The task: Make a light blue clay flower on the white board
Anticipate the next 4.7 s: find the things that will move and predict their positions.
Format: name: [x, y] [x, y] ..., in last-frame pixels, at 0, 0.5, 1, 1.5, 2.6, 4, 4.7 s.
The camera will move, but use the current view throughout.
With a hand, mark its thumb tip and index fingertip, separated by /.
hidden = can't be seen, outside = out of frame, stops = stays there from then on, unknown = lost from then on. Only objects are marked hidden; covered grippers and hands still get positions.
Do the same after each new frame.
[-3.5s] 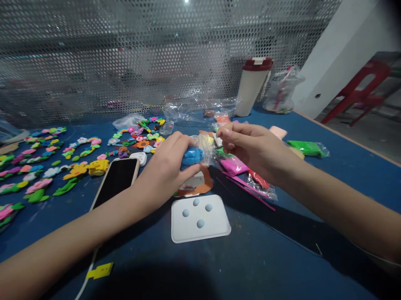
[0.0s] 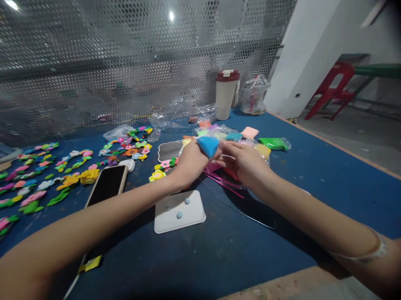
clear bag of blue clay: [209, 147] [220, 153] [212, 161] stops
small piece of pale blue-white clay: hidden [186, 167] [175, 196] [180, 191] [173, 192] [178, 198] hidden
left hand: [221, 150]/[219, 154] [192, 166]/[188, 179] [179, 193]/[177, 213] [179, 197]/[178, 212] [179, 195]/[188, 185] [182, 202]/[190, 183] [184, 198]/[183, 206]
right hand: [219, 142]/[218, 144] [231, 138]/[236, 146] [179, 192]/[176, 195] [184, 189]/[183, 187] [181, 196]/[171, 192] [179, 199]/[175, 198] [184, 197]/[168, 197]

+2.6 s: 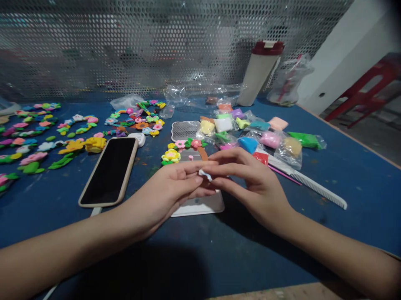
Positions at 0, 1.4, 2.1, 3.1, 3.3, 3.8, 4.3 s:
small piece of pale blue-white clay: [205, 174] [211, 182] hidden [214, 181] [217, 193] [214, 185] [212, 179]
left hand: [214, 179]/[226, 168] [218, 188]/[222, 167] [221, 183]/[218, 192] [217, 193]/[217, 200] [217, 197]/[216, 215] [220, 201]/[215, 211] [224, 200]/[212, 199]
right hand: [215, 180]/[204, 173] [213, 184]/[211, 182] [220, 183]/[202, 179] [218, 180]/[228, 192] [216, 188]/[228, 204] [212, 187]/[223, 199] [219, 178]/[227, 192]

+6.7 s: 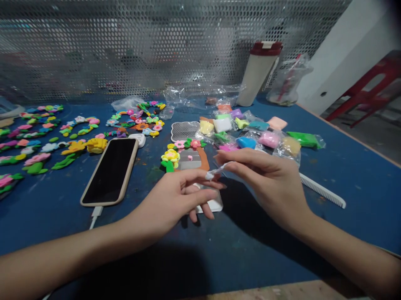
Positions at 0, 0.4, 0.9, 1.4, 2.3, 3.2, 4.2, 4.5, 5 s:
clear bag of blue clay: [246, 143] [246, 143] [246, 143] [246, 143] [246, 143] [246, 143] [251, 148] [253, 149] [239, 130]
small piece of pale blue-white clay: [212, 174] [214, 182] [212, 180] [217, 176] [196, 169] [192, 173] [190, 165] hidden hidden
left hand: [221, 193]/[226, 189] [219, 190]/[226, 204] [221, 192]/[228, 204] [227, 197]/[233, 187] [204, 174]/[211, 168] [194, 178]/[203, 154] [196, 177]/[199, 163] [194, 167]/[197, 171] [252, 173]/[225, 177]
right hand: [222, 166]/[216, 160] [214, 173]/[209, 179] [210, 183]/[202, 188] [212, 183]/[205, 167] [239, 155]/[216, 139] [250, 138]/[257, 126] [255, 141]/[258, 140] [261, 142]/[257, 147] [242, 147]/[246, 159]

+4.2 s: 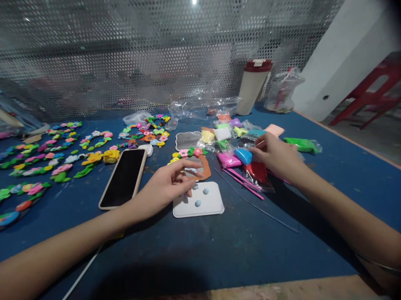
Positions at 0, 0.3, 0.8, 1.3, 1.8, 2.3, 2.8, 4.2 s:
clear bag of blue clay: [244, 155] [246, 156] [218, 147] [231, 169] [219, 176] [219, 182] [218, 183] [237, 168]
left hand: [198, 181]/[201, 169] [196, 173]/[199, 176] [240, 175]/[220, 180] [232, 178]/[218, 192] [235, 197]/[210, 166] [234, 197]/[213, 172] [233, 199]/[215, 174] [236, 160]/[228, 170]
right hand: [251, 148]/[254, 147] [257, 149]/[253, 154] [234, 155]/[238, 164] [230, 171]/[242, 185] [235, 168]/[244, 166] [229, 174]/[231, 175] [228, 176]/[226, 180] [250, 149]/[247, 162]

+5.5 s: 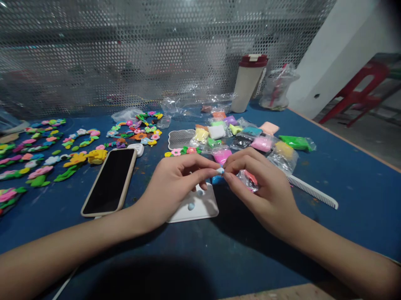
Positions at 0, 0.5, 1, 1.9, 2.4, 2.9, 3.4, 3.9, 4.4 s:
small piece of pale blue-white clay: [220, 171] [212, 168] [215, 178] [217, 168] [219, 171] [223, 169] [223, 168] [218, 171] [217, 183]
left hand: [221, 173]/[222, 172] [217, 161]/[213, 172] [216, 171]/[218, 151] [210, 168]/[212, 185] [200, 157]/[201, 176] [196, 154]/[200, 173] [198, 154]/[199, 172] [198, 152]/[200, 170] [208, 166]/[202, 184]
right hand: [226, 172]/[228, 181] [227, 167]/[224, 177] [215, 174]/[227, 190] [218, 172]/[218, 175] [217, 173]/[222, 189] [218, 171]/[214, 157] [220, 158]/[212, 167] [216, 173]/[207, 167] [213, 182]/[217, 193]

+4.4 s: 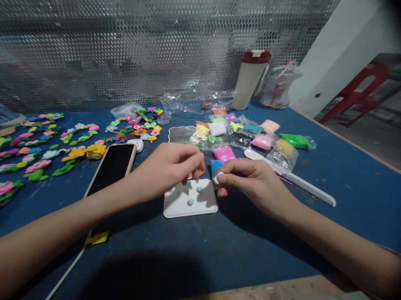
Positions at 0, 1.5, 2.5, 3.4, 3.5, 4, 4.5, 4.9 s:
small piece of pale blue-white clay: [218, 178] [211, 182] [219, 184] [224, 170] [216, 171] [219, 167] [214, 174] [210, 179]
left hand: [209, 160]/[203, 178] [156, 188]/[144, 205] [162, 190]/[148, 204] [162, 192]/[150, 205] stops
right hand: [214, 177]/[218, 188] [207, 184]/[205, 180] [206, 187]/[225, 195] [213, 171]/[214, 185] [214, 169]/[205, 179] [210, 174]/[205, 174] [213, 172]/[210, 190] [207, 183]/[205, 177]

